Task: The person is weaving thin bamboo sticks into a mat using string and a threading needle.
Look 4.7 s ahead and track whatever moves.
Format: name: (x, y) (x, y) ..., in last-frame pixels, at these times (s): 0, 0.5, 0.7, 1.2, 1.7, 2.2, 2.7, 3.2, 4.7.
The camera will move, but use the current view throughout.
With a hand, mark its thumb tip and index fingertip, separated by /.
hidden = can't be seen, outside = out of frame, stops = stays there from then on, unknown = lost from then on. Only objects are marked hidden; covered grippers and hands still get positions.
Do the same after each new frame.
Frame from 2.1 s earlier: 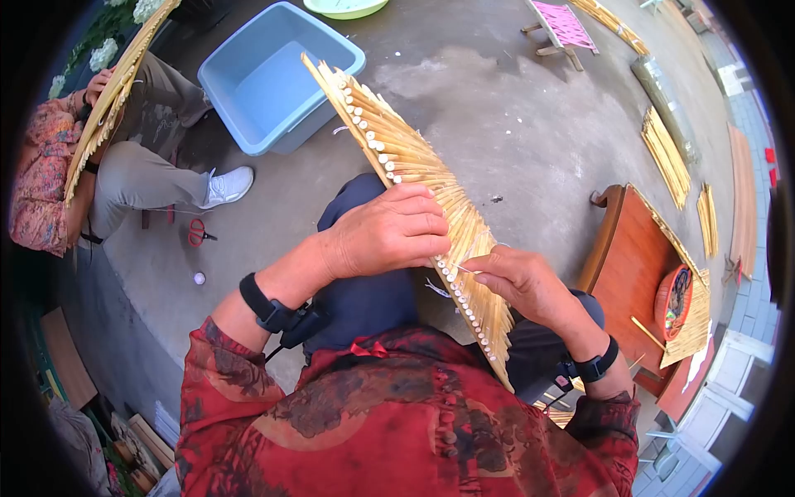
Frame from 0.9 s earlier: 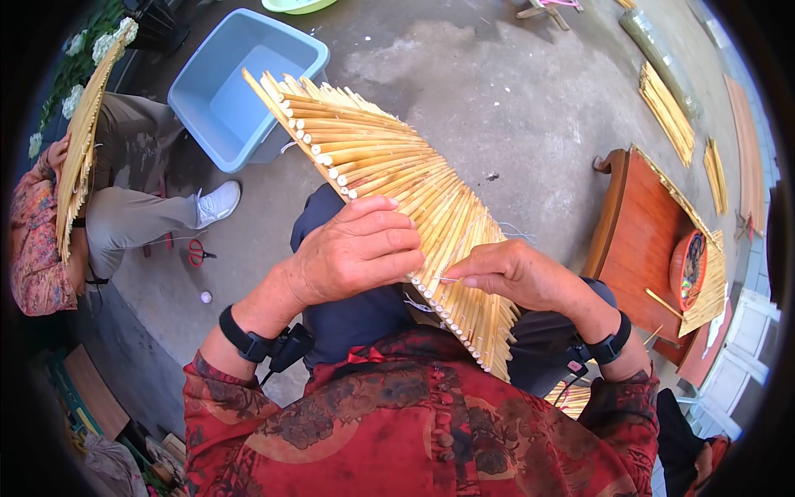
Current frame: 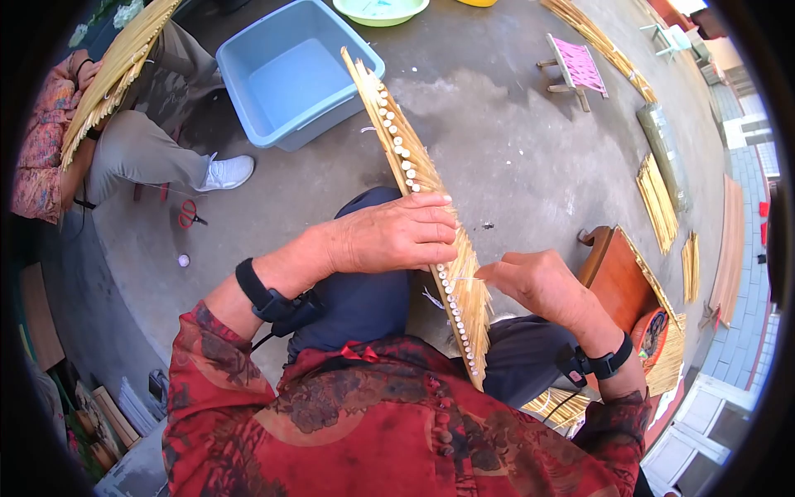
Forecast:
bamboo stick mat: (435, 211) (419, 202) (419, 206) (447, 209) (505, 204) (501, 203) (468, 198) (462, 195) (478, 215)
threading needle: (467, 278) (466, 274) (465, 277) hidden hidden hidden hidden hidden (498, 259)
white string: hidden (468, 263) (469, 260) hidden hidden hidden hidden hidden (535, 224)
left hand: (432, 259)/(448, 252) (428, 254)/(435, 250) (426, 255)/(433, 250) (470, 231)/(469, 228) (543, 213)/(549, 207) (540, 219)/(550, 213) (494, 225)/(495, 219) (483, 237)/(499, 243) (442, 249)/(460, 251)
right hand: (496, 286)/(485, 276) (498, 279)/(479, 271) (498, 281)/(479, 273) (513, 266)/(499, 258) (575, 237)/(570, 234) (573, 237)/(571, 230) (537, 250)/(532, 239) (515, 255)/(516, 245) (526, 267)/(523, 260)

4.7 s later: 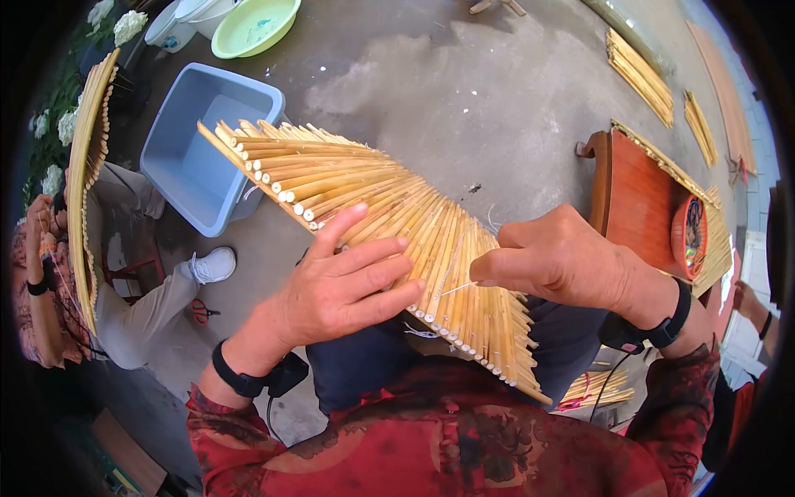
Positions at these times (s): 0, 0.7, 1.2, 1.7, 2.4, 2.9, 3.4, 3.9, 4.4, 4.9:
bamboo stick mat: (416, 236) (402, 234) (396, 232) (385, 234) (403, 250) (399, 244) (392, 249) stops
threading needle: (457, 288) (442, 295) (442, 294) (439, 298) (538, 252) hidden hidden hidden hidden hidden
left hand: (390, 298)/(409, 296) (380, 289)/(397, 292) (380, 289)/(397, 289) (381, 288)/(398, 287) (464, 258)/(482, 240) (463, 263)/(465, 243) (453, 272)/(451, 250) (448, 275)/(446, 253) (455, 271)/(455, 248) (451, 270)/(452, 248)
right hand: (499, 281)/(491, 276) (499, 291)/(483, 282) (500, 289)/(489, 281) (500, 288)/(489, 279) (553, 244)/(530, 238) (545, 247)/(518, 240) (540, 246)/(510, 245) (529, 252)/(503, 250) (530, 250)/(514, 249) (519, 255)/(503, 248)

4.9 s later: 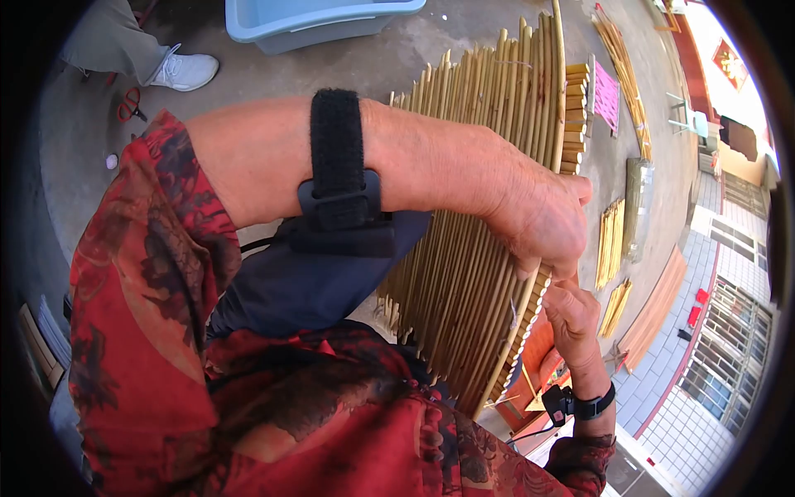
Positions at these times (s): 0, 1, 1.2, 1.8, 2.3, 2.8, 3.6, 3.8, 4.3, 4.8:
bamboo stick mat: (470, 226) (498, 234) (494, 235) (496, 217) (510, 216) (516, 214) (506, 201) (507, 211) (502, 201) (504, 203)
threading needle: hidden hidden hidden hidden hidden (534, 302) (511, 305) stops
white string: hidden hidden hidden hidden hidden (538, 284) (522, 276) (520, 278) (515, 282) (526, 259)
left hand: (513, 280)/(525, 266) (549, 265)/(555, 263) (549, 269)/(554, 266) (527, 275)/(529, 285) (499, 288)/(513, 299) (506, 285)/(519, 297) (496, 287)/(512, 304) (490, 288)/(506, 303) (482, 289)/(505, 303) (483, 294)/(504, 307)
right hand: (536, 299)/(539, 289) (556, 288)/(559, 279) (553, 293)/(558, 286) (537, 296)/(542, 285) (519, 306)/(519, 298) (565, 290)/(575, 268) (521, 312)/(524, 299) (519, 297)/(525, 286) (502, 305)/(496, 295) (522, 318)/(529, 305)

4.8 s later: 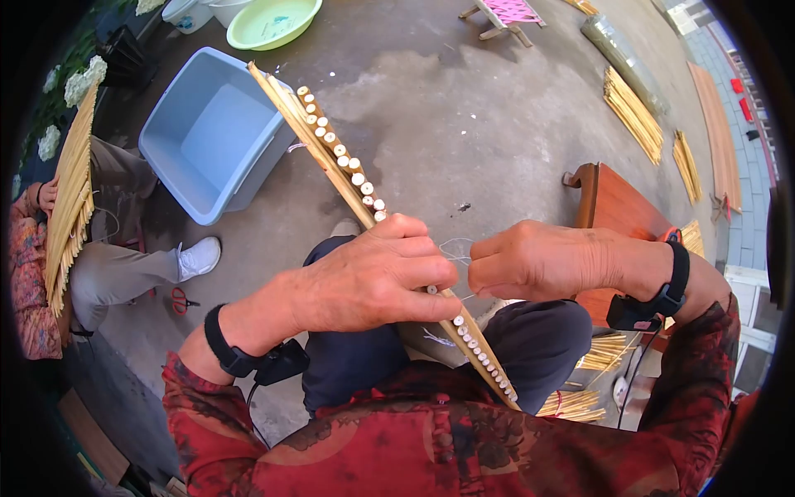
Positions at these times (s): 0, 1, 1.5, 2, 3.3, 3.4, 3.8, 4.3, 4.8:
bamboo stick mat: (383, 230) (407, 233) (438, 235) (436, 233) (426, 225) (427, 227) (433, 176) (637, 125) (591, 204)
left hand: (423, 309)/(447, 310) (470, 240)/(499, 239) (500, 233)/(513, 231) (497, 239)/(510, 231) (482, 239)/(496, 221) (485, 231)/(498, 214) (488, 141)/(485, 109) outside (486, 73)/(449, 31)
right hand: (491, 302)/(491, 285) (512, 260)/(511, 249) (553, 235)/(548, 229) (549, 241)/(543, 232) (498, 259)/(509, 212) (511, 257)/(521, 206) (622, 293)/(636, 290) (650, 270)/(671, 275) (621, 170)/(650, 129)

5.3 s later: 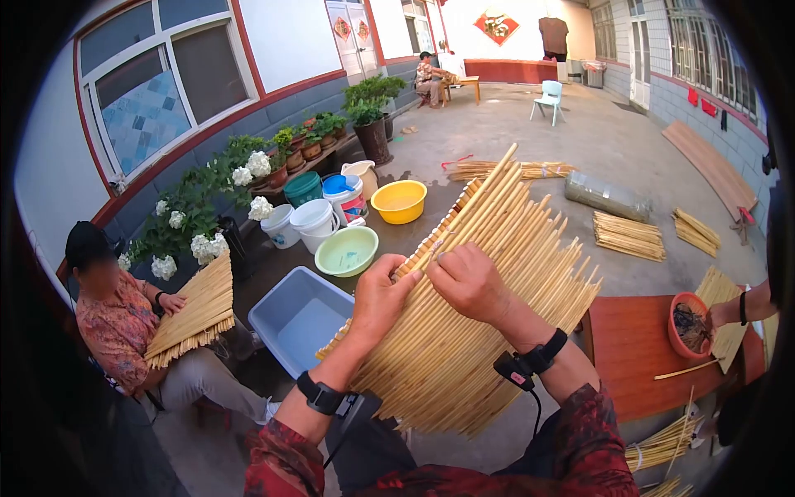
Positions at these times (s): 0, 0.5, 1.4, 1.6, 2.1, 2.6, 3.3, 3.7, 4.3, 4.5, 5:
bamboo stick mat: (470, 311) (459, 298) (471, 349) (480, 359) (498, 357) (504, 341) (499, 371) (495, 377) (501, 380) stops
threading needle: hidden hidden (511, 353) (502, 373) (525, 365) (557, 388) (528, 400) (515, 405) (503, 436) (512, 433) hidden
white string: hidden hidden (497, 338) (522, 361) (533, 357) (531, 397) (539, 405) (580, 427) (553, 408) (554, 408) (545, 411)
left hand: (416, 272)/(406, 264) (434, 260)/(420, 253) (482, 353)/(480, 340) (497, 364)/(495, 354) (506, 360)/(510, 346) (498, 335)/(501, 320) (504, 391)/(510, 377) (497, 399)/(506, 383) (503, 385)/(511, 380) (503, 386)/(503, 384) (511, 353)/(514, 352)
right hand: (438, 283)/(438, 271) (493, 243)/(483, 255) (510, 368)/(509, 364) (501, 375)/(496, 373) (527, 370)/(521, 375) (578, 401)/(569, 410) (580, 417)/(572, 417) (512, 414)/(506, 414) (504, 448)/(507, 445) stops

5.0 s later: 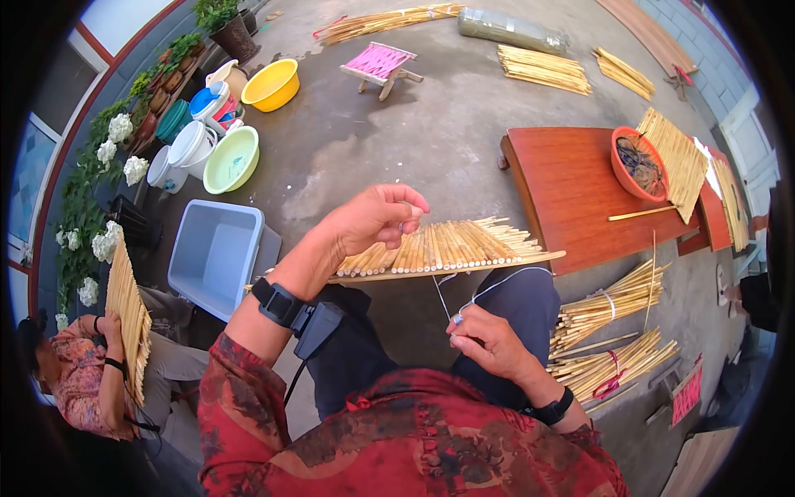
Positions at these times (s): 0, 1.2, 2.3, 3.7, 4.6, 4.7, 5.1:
bamboo stick mat: (416, 251) (406, 255) (400, 257) (405, 209) (376, 191) (368, 190) (371, 185)
white string: (487, 286) (483, 326) (508, 331) (506, 311) (537, 262) (549, 262) (481, 259)
left hand: (417, 218)/(421, 215) (422, 231)/(423, 235) (437, 262)/(437, 249) (420, 201)/(429, 186) (332, 163)/(330, 142) (328, 159)/(326, 141) (358, 156)/(355, 136)
right hand: (455, 342)/(457, 339) (522, 384)/(519, 394) (619, 370)/(608, 383) (622, 382)/(597, 387) unknown

